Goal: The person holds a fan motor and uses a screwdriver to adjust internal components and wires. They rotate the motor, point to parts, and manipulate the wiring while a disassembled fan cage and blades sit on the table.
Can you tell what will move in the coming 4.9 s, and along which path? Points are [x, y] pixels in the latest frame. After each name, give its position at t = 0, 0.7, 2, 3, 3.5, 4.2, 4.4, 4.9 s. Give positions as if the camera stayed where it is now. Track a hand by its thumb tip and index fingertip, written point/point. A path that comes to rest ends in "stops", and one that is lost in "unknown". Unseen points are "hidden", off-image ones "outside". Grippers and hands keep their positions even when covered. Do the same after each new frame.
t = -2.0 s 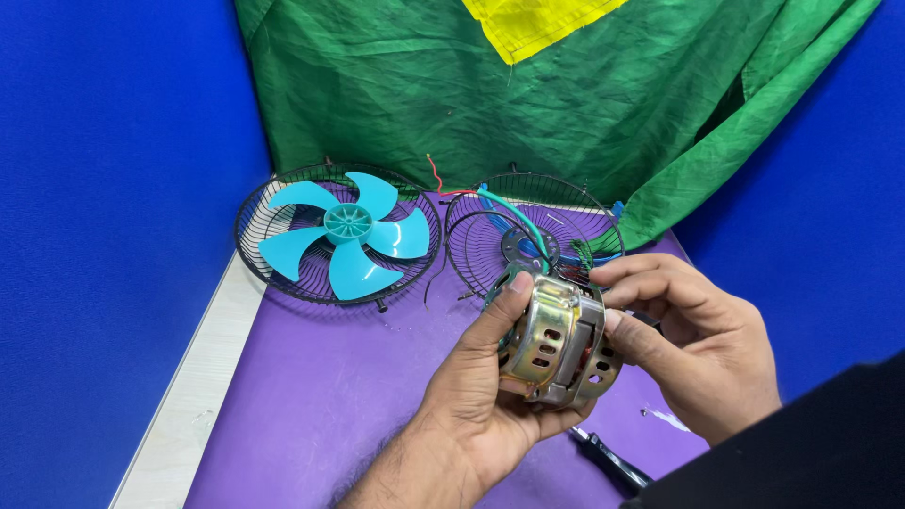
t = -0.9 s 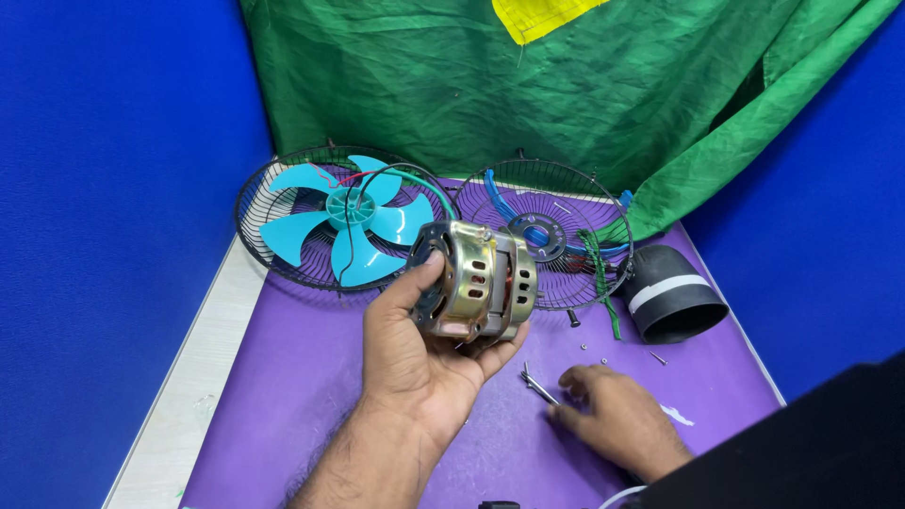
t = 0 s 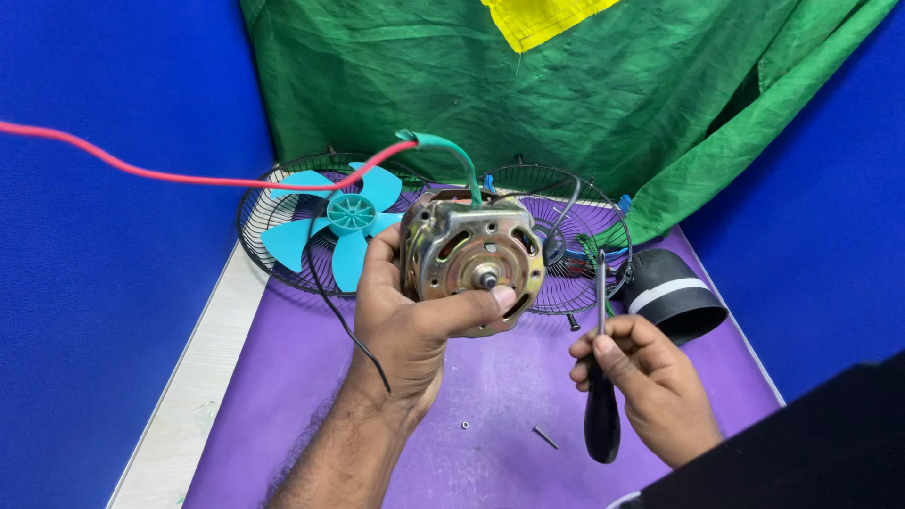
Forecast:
metal fan motor with wires: [471, 263] [536, 285] [476, 322] [454, 309] [455, 311] [455, 319] [456, 321] [463, 329]
black-handled screwdriver: [602, 370] [581, 377] [615, 417] [613, 350] [622, 343] [609, 364] [606, 367] [616, 382]
left hand: [499, 295]/[440, 225] [562, 350]/[499, 245] [427, 280]/[475, 293] [404, 267]/[447, 277] [408, 268]/[450, 279] [410, 274]/[450, 285] [410, 276]/[449, 286] [421, 281]/[465, 294]
right hand: [606, 342]/[592, 342] [595, 301]/[547, 299] [603, 359]/[577, 349] [607, 379]/[613, 338] [617, 374]/[626, 326] [636, 392]/[626, 364] [637, 392]/[619, 360] [625, 421]/[620, 361]

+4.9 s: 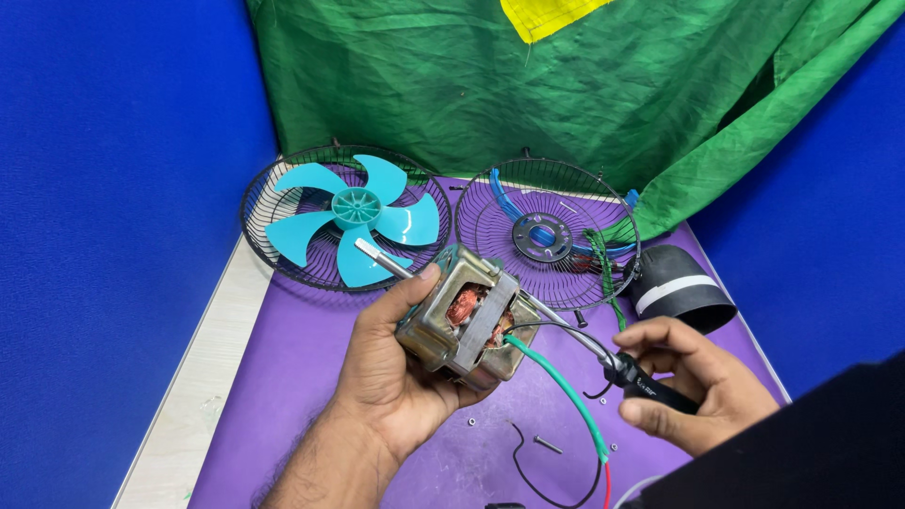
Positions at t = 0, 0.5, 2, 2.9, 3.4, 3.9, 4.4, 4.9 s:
metal fan motor with wires: [468, 320] [469, 321] [475, 321] [493, 332] [493, 352] [498, 356] [512, 333] [524, 338]
left hand: [425, 271]/[471, 283] [430, 273]/[471, 284] [438, 267]/[479, 284] [467, 273]/[511, 298] [462, 293]/[502, 316] [465, 302]/[506, 325] [474, 272]/[526, 305] [485, 272]/[542, 310]
right hand: [633, 412]/[629, 351] [613, 414]/[620, 355] [633, 389]/[605, 360] [623, 379]/[610, 394] [600, 379]/[602, 373] [601, 374]/[597, 362] [622, 356]/[615, 375] [646, 363]/[633, 391]

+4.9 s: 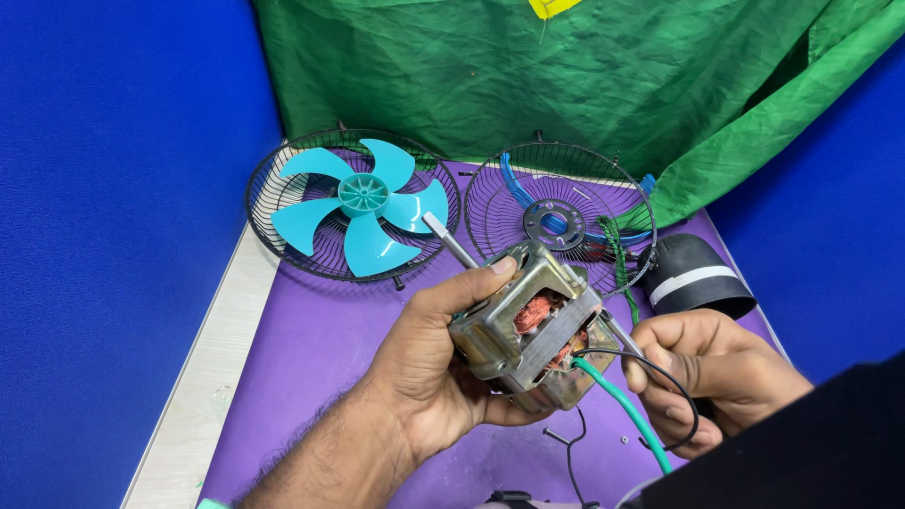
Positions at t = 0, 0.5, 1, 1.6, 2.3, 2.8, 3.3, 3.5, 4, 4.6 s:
metal fan motor with wires: [534, 328] [535, 342] [467, 322] [467, 271] [430, 287] [397, 333] [410, 350] [416, 343] [452, 315] [487, 298]
black-handled screwdriver: [645, 365] [656, 388] [659, 390] [642, 423] [567, 351] [543, 382] [543, 377] [575, 405] stops
long steel bolt: [556, 437] [556, 437] [556, 437] [556, 437] [556, 437] [556, 437] [556, 437] [549, 421] [534, 383] [541, 344]
left hand: [495, 260]/[552, 299] [497, 273]/[555, 313] [416, 271]/[474, 293] [410, 227]/[472, 238] [392, 257]/[422, 263] [352, 299]/[385, 316] [365, 312]/[408, 338] [368, 302]/[416, 328] [445, 310]/[448, 285] [489, 276]/[460, 299]
right hand: [658, 353]/[644, 381] [657, 386]/[652, 409] [650, 361]/[633, 388] [630, 343]/[606, 351] [562, 366]/[556, 346] [544, 401]/[550, 362] [550, 392]/[554, 360] [534, 410]/[536, 382] [539, 396]/[532, 383] [568, 306]/[545, 308]

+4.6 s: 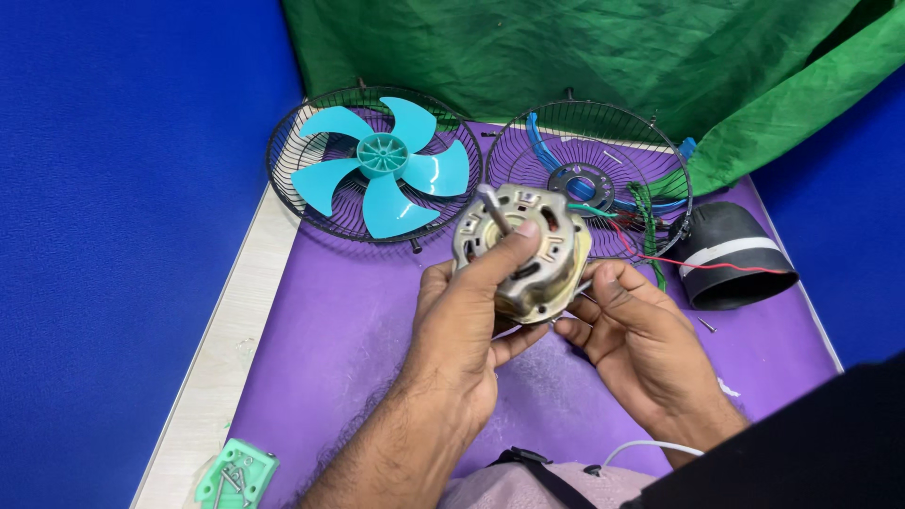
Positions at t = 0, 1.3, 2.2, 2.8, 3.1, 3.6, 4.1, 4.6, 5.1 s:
metal fan motor with wires: [520, 254] [526, 220] [516, 226] [526, 245] [518, 280] [519, 310] [526, 305] [528, 306] [541, 304]
long steel bolt: [581, 290] [588, 254] [590, 264] hidden hidden hidden hidden hidden hidden
left hand: [523, 230]/[491, 257] [492, 199]/[531, 222] [534, 246]/[534, 206] [524, 277]/[544, 228] [467, 306]/[516, 237] [486, 327]/[522, 270] [432, 285]/[513, 255] [471, 320]/[531, 267] [499, 312]/[548, 275]
right hand: [607, 268]/[581, 269] [606, 267]/[615, 236] [593, 278]/[598, 248] [615, 285]/[602, 247] [603, 309]/[596, 260] [598, 320]/[589, 304] [602, 307]/[602, 300] [608, 305]/[605, 300] [620, 308]/[616, 304]

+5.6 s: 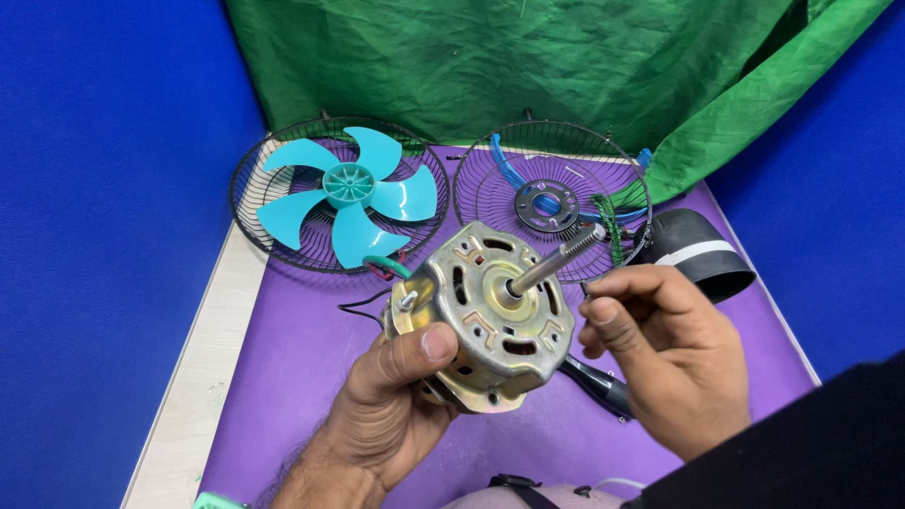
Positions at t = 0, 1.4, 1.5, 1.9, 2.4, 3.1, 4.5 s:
metal fan motor with wires: [481, 317] [459, 310] [475, 316] [485, 320] [485, 330] [490, 345] [454, 282]
left hand: [443, 333]/[494, 283] [427, 321]/[470, 284] [442, 326]/[489, 286] [439, 333]/[502, 294] [450, 334]/[507, 297] [454, 362]/[516, 317] [391, 297]/[467, 248]
right hand: [599, 320]/[593, 300] [609, 319]/[602, 299] [590, 321]/[581, 296] [582, 334]/[570, 310] [588, 346]/[571, 327] [593, 343]/[553, 342] [624, 295]/[574, 304]

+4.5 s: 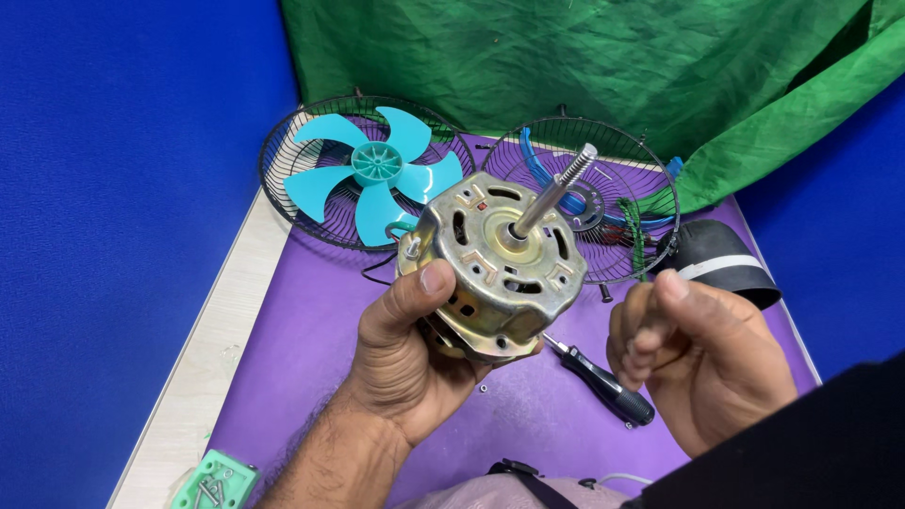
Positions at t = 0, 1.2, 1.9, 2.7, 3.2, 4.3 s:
metal fan motor with wires: [491, 266] [484, 267] [488, 274] [497, 279] [538, 258] [441, 262]
black-handled screwdriver: [598, 379] [598, 379] [598, 379] [598, 379] [598, 379] [615, 302]
left hand: [434, 272]/[501, 234] [420, 267]/[498, 233] [428, 277]/[498, 236] [420, 268]/[524, 253] [451, 222]/[517, 236] [380, 223]/[441, 230]
right hand: [658, 295]/[603, 301] [720, 264]/[657, 334] [720, 269]/[688, 377] [597, 318]/[571, 272] [594, 296]/[595, 242] [603, 330]/[617, 286]

